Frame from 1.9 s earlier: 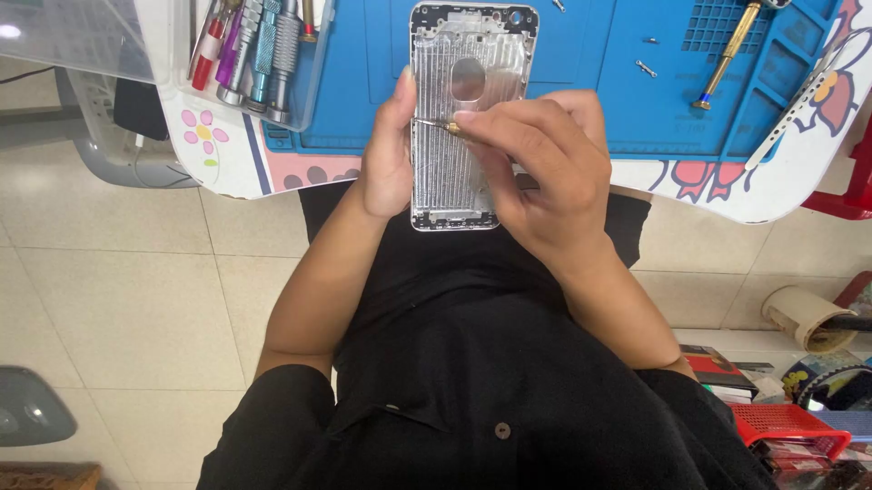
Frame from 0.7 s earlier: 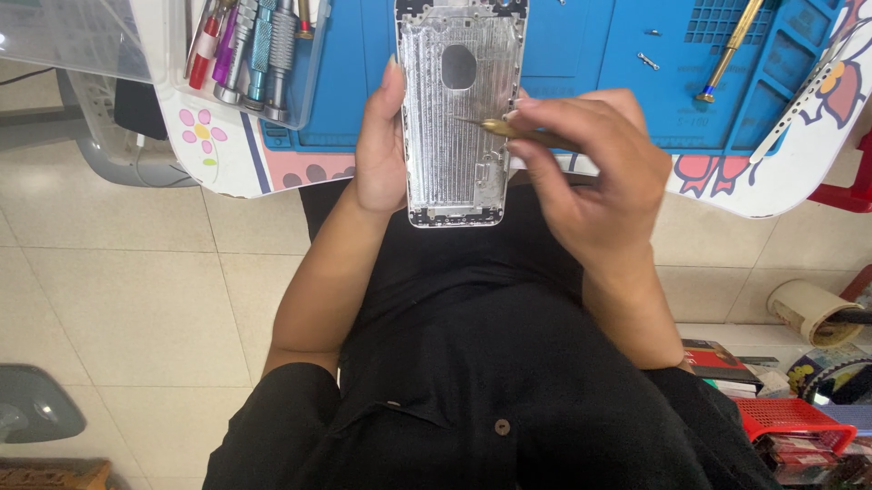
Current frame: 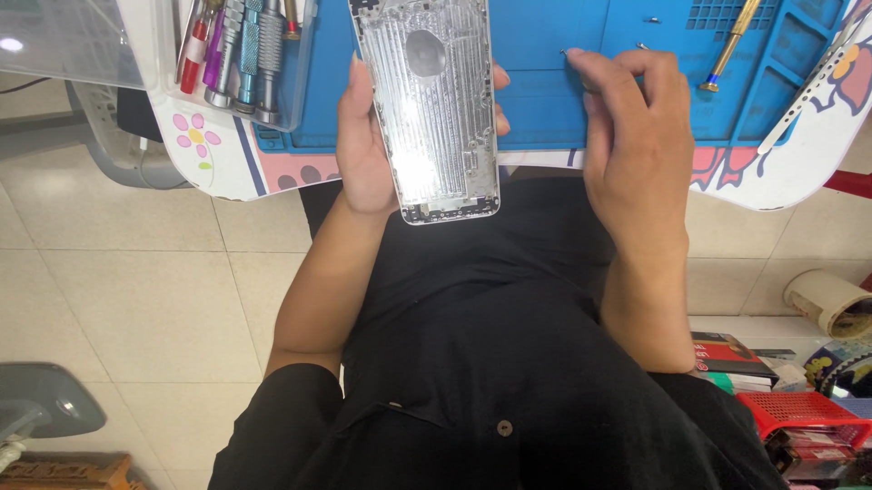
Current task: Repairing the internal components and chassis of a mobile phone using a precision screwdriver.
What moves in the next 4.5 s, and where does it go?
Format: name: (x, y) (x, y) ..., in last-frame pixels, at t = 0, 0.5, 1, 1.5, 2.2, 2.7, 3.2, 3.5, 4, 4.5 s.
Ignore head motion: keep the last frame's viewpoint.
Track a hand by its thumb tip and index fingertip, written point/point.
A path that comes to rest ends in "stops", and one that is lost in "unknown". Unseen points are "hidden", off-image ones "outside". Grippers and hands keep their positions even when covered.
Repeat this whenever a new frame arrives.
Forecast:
empty ribbed silver phone housing: (435, 101) (435, 102) (437, 99) (441, 100) (454, 111) (453, 114) (451, 113) (449, 111) (443, 106) (444, 101)
brass precision screwdriver: (595, 90) (595, 91) (596, 91) (601, 110) (511, 175) (456, 151) (451, 145) (450, 145) (445, 137) (453, 141)
left hand: (352, 62)/(466, 50) (353, 67)/(470, 51) (353, 60)/(469, 48) (356, 63)/(471, 45) (377, 79)/(492, 75) (376, 93)/(487, 87) (374, 85)/(488, 89) (373, 84)/(479, 85) (368, 75)/(465, 73) (368, 74)/(457, 73)
right hand: (598, 98)/(580, 64) (592, 110)/(569, 57) (603, 113)/(594, 59) (610, 106)/(618, 70) (494, 180)/(500, 153) (458, 158)/(456, 141) (456, 155)/(451, 138) (453, 153)/(447, 136) (465, 146)/(436, 134) (459, 145)/(435, 114)

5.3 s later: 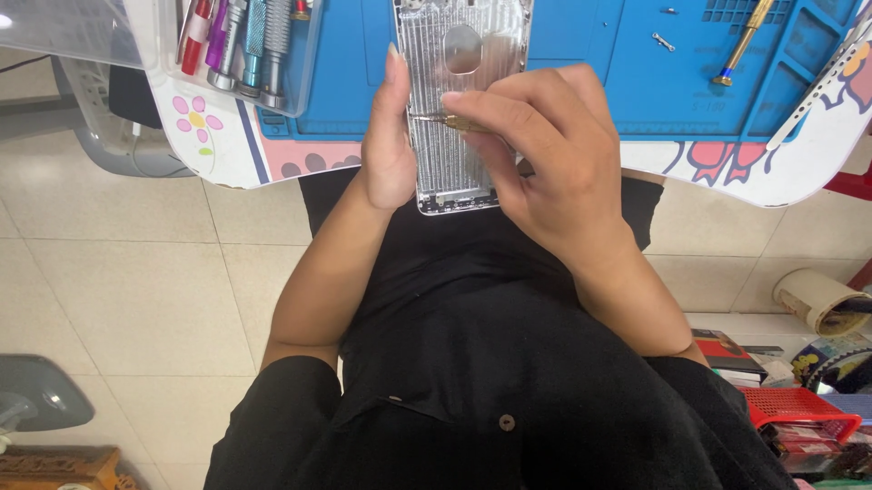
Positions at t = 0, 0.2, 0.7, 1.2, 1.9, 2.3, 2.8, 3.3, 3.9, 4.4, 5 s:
brass precision screwdriver: (477, 128) (477, 125) (481, 126) (503, 127) (492, 127) (497, 125) (524, 130) (525, 134) (637, 96) (633, 88) (618, 85)
left hand: (386, 59)/(475, 61) (386, 56)/(469, 59) (385, 57)/(467, 54) (384, 60)/(469, 56) (387, 56)/(483, 56) (390, 53)/(484, 58) (392, 56)/(490, 63) (393, 59)/(467, 48) (371, 37)/(497, 43) stops
right hand: (468, 131)/(458, 106) (475, 131)/(460, 94) (459, 128)/(461, 95) (484, 126)/(509, 77) (464, 131)/(489, 72) (472, 128)/(503, 76) (517, 124)/(542, 75) (532, 110)/(538, 85) (627, 91)/(646, 51) (635, 83)/(641, 39) (624, 92)/(611, 46)

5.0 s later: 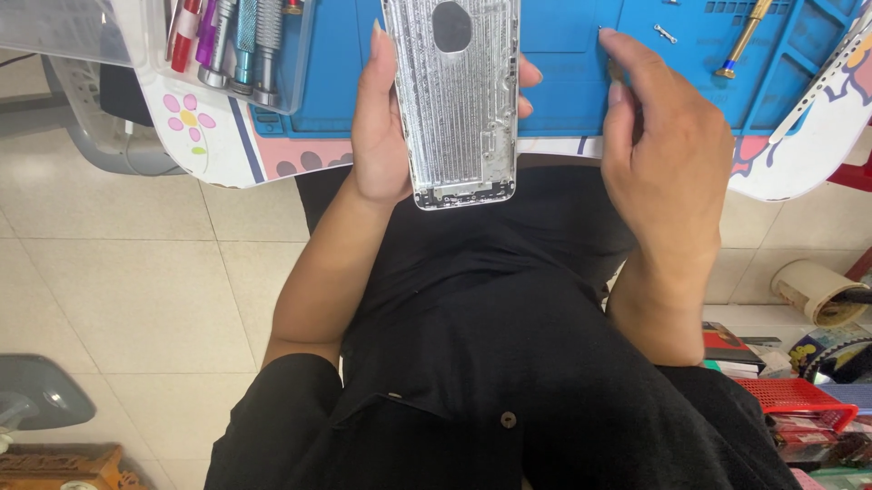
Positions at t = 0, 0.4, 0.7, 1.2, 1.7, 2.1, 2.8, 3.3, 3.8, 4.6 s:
brass precision screwdriver: (620, 82) (620, 81) (619, 80) (550, 167) (508, 201) (486, 204) (473, 176) (488, 161) (514, 165) (511, 156)
left hand: (367, 33)/(498, 42) (369, 33)/(499, 45) (368, 32)/(499, 42) (368, 28)/(496, 37) (371, 36)/(499, 49) (382, 40)/(503, 52) (384, 39)/(500, 57) (375, 36)/(495, 44) (374, 35)/(494, 39) (374, 28)/(500, 39)
right hand: (626, 89)/(613, 42) (630, 99)/(613, 33) (632, 92)/(625, 35) (501, 161)/(513, 145) (473, 202)/(479, 181) (463, 207)/(468, 187) (464, 178)/(465, 161) (471, 159)/(483, 143) (477, 165)/(477, 138) (479, 160)/(496, 140)

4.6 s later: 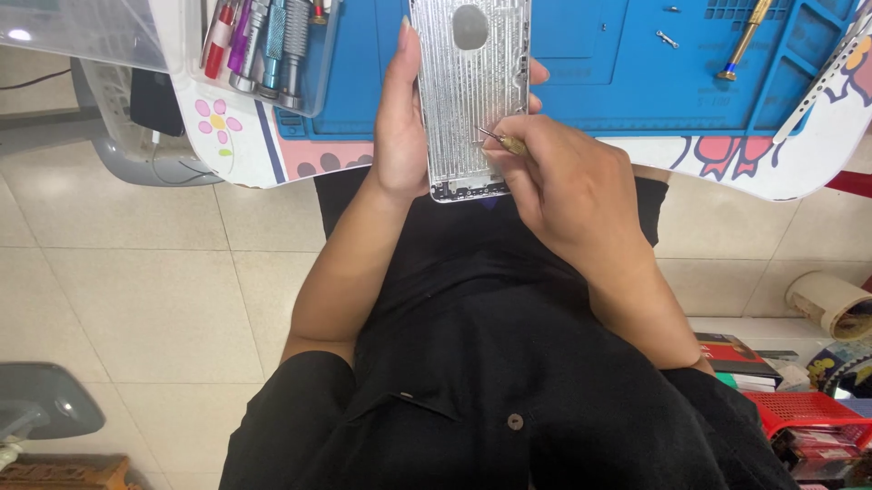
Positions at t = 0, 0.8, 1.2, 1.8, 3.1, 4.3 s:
empty ribbed silver phone housing: (471, 76) (474, 75) (490, 88) (475, 82) (489, 2) (489, 2)
brass precision screwdriver: (522, 151) (510, 148) (597, 185) (596, 217) (590, 200) (633, 181)
left hand: (396, 34)/(511, 43) (398, 32)/(515, 42) (463, 60)/(530, 33) (461, 60)/(440, 8) (547, 197)/(550, 151) (635, 170)/(625, 160)
right hand: (492, 156)/(507, 136) (484, 150)/(499, 128) (554, 181)/(563, 177) (553, 213)/(555, 208) (578, 208)/(570, 220) (605, 173)/(596, 177)

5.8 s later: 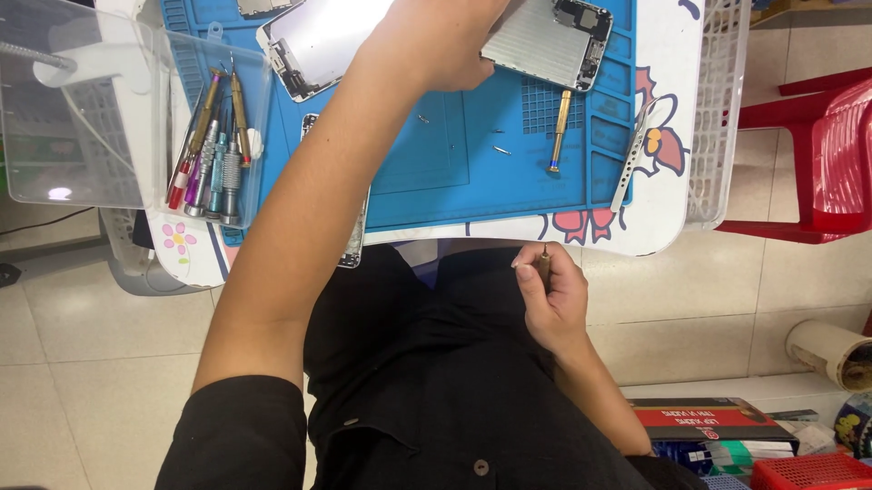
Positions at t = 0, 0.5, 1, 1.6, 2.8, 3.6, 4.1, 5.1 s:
brass precision screwdriver: (544, 274) (539, 272) (540, 272) (515, 313) (503, 314) (492, 302) (515, 297) (470, 293)
smooth gray phone housing with black components: (534, 33) (548, 24) (538, 21) (446, 251) (425, 346) (446, 332) stops
left hand: (477, 59)/(503, 5) (494, 58)/(507, 8) (483, 56)/(490, 9) (452, 317)/(437, 225) (412, 426)/(419, 313) (453, 401)/(422, 296) (444, 401)/(421, 292) (464, 390)/(420, 291)
right hand: (521, 265)/(520, 266) (515, 265)/(515, 265) (516, 263)/(515, 264) (492, 313)/(491, 310) (485, 321)/(483, 323) (465, 290)/(470, 287) (486, 282)/(495, 279) (451, 290)/(453, 278)

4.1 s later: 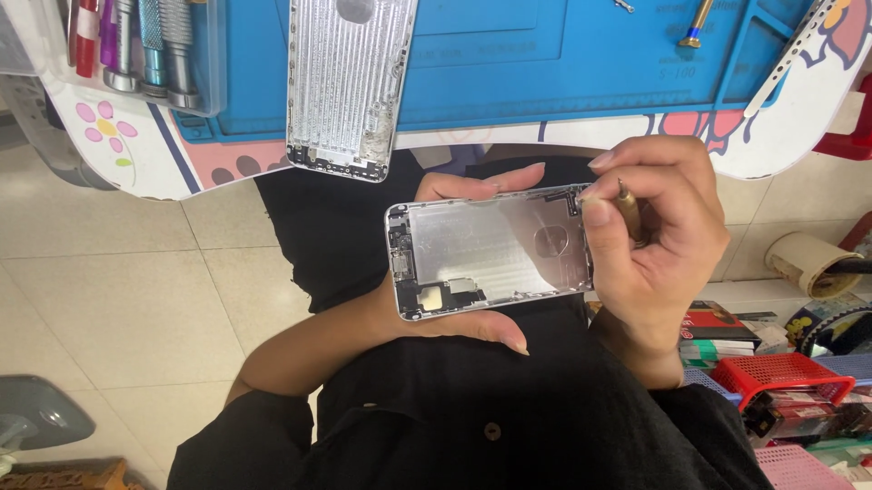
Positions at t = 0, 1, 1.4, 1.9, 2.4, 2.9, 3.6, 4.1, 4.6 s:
brass precision screwdriver: (631, 216) (549, 208) (542, 205) (536, 206) (532, 210) (530, 213) (585, 215) (640, 210) (695, 177)
smooth gray phone housing with black components: (493, 252) (496, 248) (493, 247) (489, 246) (486, 245) (485, 257) (487, 264) (485, 249) (549, 268)
left hand: (515, 348)/(490, 204) (535, 331)/(488, 203) (535, 322)/(484, 201) (532, 322)/(479, 204) (529, 322)/(476, 204) (528, 335)/(477, 216) (518, 353)/(473, 219) (464, 330)/(464, 184) (495, 304)/(492, 186)
right hand: (587, 193)/(599, 189) (519, 202)/(527, 186) (513, 196)/(523, 184) (511, 197)/(516, 187) (510, 200)/(512, 189) (512, 210)/(513, 196) (554, 197)/(572, 189) (601, 344)/(617, 214) (677, 264)/(653, 194)

